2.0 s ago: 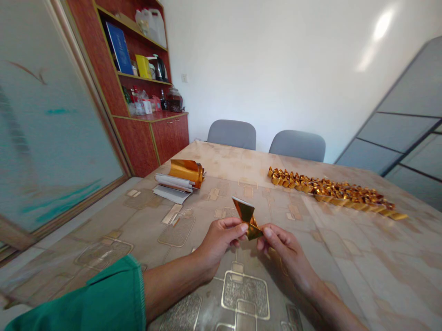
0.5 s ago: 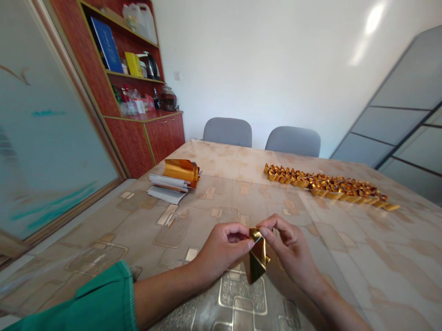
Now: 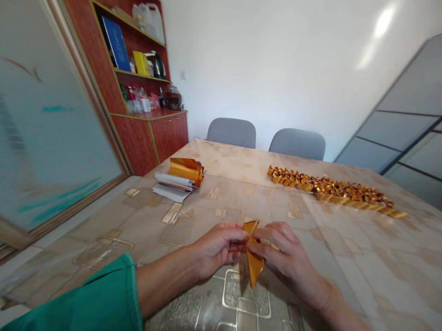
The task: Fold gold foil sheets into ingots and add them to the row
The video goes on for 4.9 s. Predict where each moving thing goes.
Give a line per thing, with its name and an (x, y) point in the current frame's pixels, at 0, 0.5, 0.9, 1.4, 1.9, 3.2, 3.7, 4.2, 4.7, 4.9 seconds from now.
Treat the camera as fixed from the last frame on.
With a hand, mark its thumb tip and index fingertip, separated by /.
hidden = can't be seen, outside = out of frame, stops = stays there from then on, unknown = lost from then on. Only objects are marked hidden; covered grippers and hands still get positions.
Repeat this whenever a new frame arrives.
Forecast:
folded gold foil ingot: (253, 251) (251, 241) (255, 228) (257, 230) (258, 234) (254, 234) (254, 230) (254, 231) (254, 233) (253, 230)
left hand: (252, 238)/(250, 235) (256, 234)/(245, 233) (257, 233)/(246, 231) (260, 237)/(250, 235) (262, 242)/(252, 241) (260, 237)/(250, 237) (256, 232)/(249, 233) stops
right hand: (256, 254)/(245, 246) (255, 261)/(244, 252) (262, 232)/(265, 241) (262, 233)/(267, 244) (264, 233)/(267, 250) (258, 235)/(261, 241) (257, 236)/(262, 245) (261, 231)/(264, 245) (259, 231)/(261, 244) (257, 234)/(255, 245)

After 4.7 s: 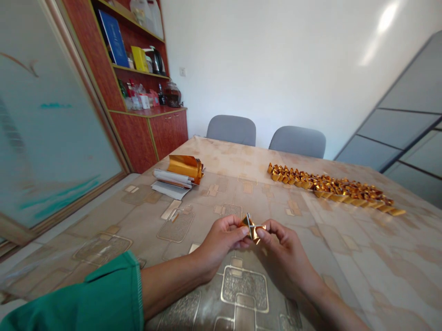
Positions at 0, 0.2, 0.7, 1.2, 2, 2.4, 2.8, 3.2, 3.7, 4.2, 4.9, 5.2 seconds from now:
folded gold foil ingot: (253, 230) (252, 227) (250, 228) (251, 228) (253, 245) (253, 235) (254, 233) (253, 230) (254, 231) (254, 224) (261, 234) (262, 244)
left hand: (255, 229)/(247, 231) (252, 227)/(244, 227) (252, 226)/(244, 229) (252, 228)/(245, 227) (256, 230)/(250, 232) (254, 231)/(248, 225) (254, 230)/(245, 226) (254, 227)/(243, 229) (252, 226)/(243, 229) (252, 224)/(245, 225) (258, 234)/(251, 234) (259, 244)/(255, 242)
right hand: (258, 228)/(259, 241) (256, 231)/(253, 242) (258, 229)/(260, 247) (258, 228)/(261, 244) (264, 239)/(261, 246) (269, 223)/(262, 235) (263, 227)/(261, 239) (257, 230)/(256, 236) (256, 230)/(258, 238) (270, 223)/(259, 232) (278, 222)/(256, 234) (264, 234)/(258, 245)

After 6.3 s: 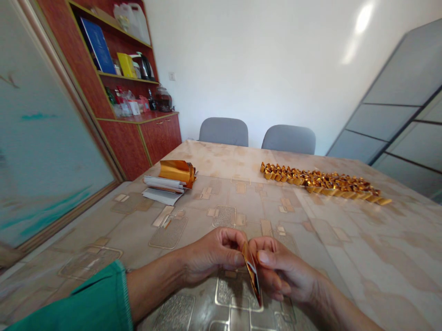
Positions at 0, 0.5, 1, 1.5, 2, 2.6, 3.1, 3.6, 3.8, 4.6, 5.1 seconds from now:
folded gold foil ingot: (251, 268) (254, 266) (254, 250) (252, 250) (249, 247) (246, 248) (247, 247) (247, 242) (244, 250) (247, 234) (246, 250)
left hand: (251, 261)/(243, 258) (250, 256)/(245, 253) (248, 249)/(246, 247) (248, 246)/(243, 230) (247, 238)/(247, 226) (247, 246)/(246, 233) (251, 247)/(248, 234) (248, 246)/(250, 231) (243, 258)/(250, 237) (244, 236)/(247, 226) (246, 240)/(244, 228)
right hand: (258, 255)/(254, 265) (260, 250)/(252, 260) (258, 241)/(252, 252) (256, 238)/(251, 251) (256, 238)/(249, 243) (252, 239)/(251, 248) (252, 236)/(254, 249) (254, 238)/(257, 247) (253, 237)/(257, 252) (263, 238)/(254, 244) (255, 247)/(250, 246)

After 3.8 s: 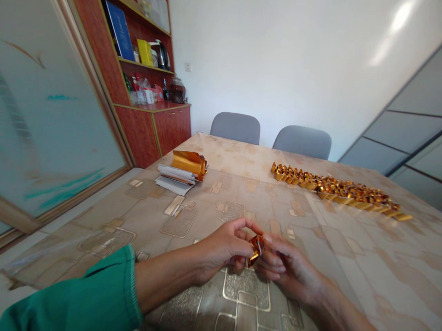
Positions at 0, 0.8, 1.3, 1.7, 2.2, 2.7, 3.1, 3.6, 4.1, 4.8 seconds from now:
folded gold foil ingot: (255, 249) (264, 233) (262, 249) (255, 242) (258, 247) (258, 245) (258, 239) (262, 233) (264, 227) (267, 232)
left hand: (255, 257)/(262, 236) (260, 235)/(261, 226) (261, 240)/(257, 227) (259, 236)/(256, 232) (257, 245)/(257, 239) (260, 240)/(256, 237) (256, 232)/(253, 232) (260, 236)/(256, 236) (254, 229)/(251, 225) (256, 234)/(253, 232)
right hand: (265, 237)/(269, 253) (279, 240)/(268, 245) (269, 248)/(262, 245) (262, 246)/(252, 249) (251, 243)/(246, 252) (251, 241)/(246, 253) (256, 240)/(248, 249) (253, 235)/(248, 253) (264, 234)/(266, 249) (257, 236)/(256, 248)

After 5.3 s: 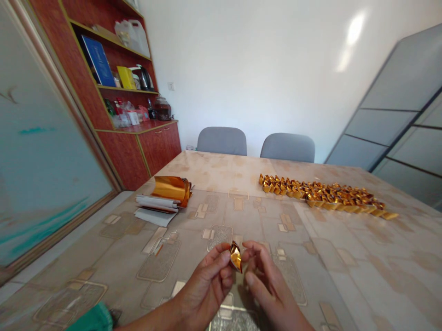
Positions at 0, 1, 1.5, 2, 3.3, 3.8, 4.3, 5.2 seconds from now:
folded gold foil ingot: (235, 257) (307, 204) (306, 200) stops
gold foil sheet with white back: hidden hidden hidden hidden (206, 184) (243, 267) (242, 261) (244, 255)
left hand: (234, 256)/(229, 249) (239, 272)/(236, 264) (238, 272)/(235, 264) (184, 220)/(188, 224) (186, 197)/(189, 201) (226, 271)/(233, 268) (219, 275)/(218, 283) (219, 263)/(231, 258)

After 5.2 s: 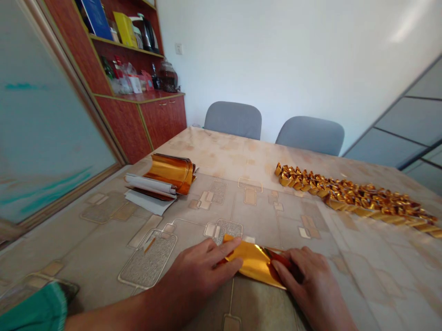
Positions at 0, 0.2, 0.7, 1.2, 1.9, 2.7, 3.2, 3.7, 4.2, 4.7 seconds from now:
left hand: (224, 269)/(239, 264) (225, 270)/(240, 263) (226, 271)/(242, 264) (224, 286)/(248, 278) (229, 288)/(252, 277) (201, 278)/(218, 271) (242, 301)/(255, 287) (242, 298)/(254, 286) (239, 299)/(248, 291) (231, 278)/(236, 282)
right hand: (273, 261)/(279, 270) (272, 261)/(280, 270) (274, 259)/(280, 269) (275, 257)/(281, 266) (273, 314)/(257, 287) (269, 306)/(258, 286) (277, 300)/(265, 288) unknown

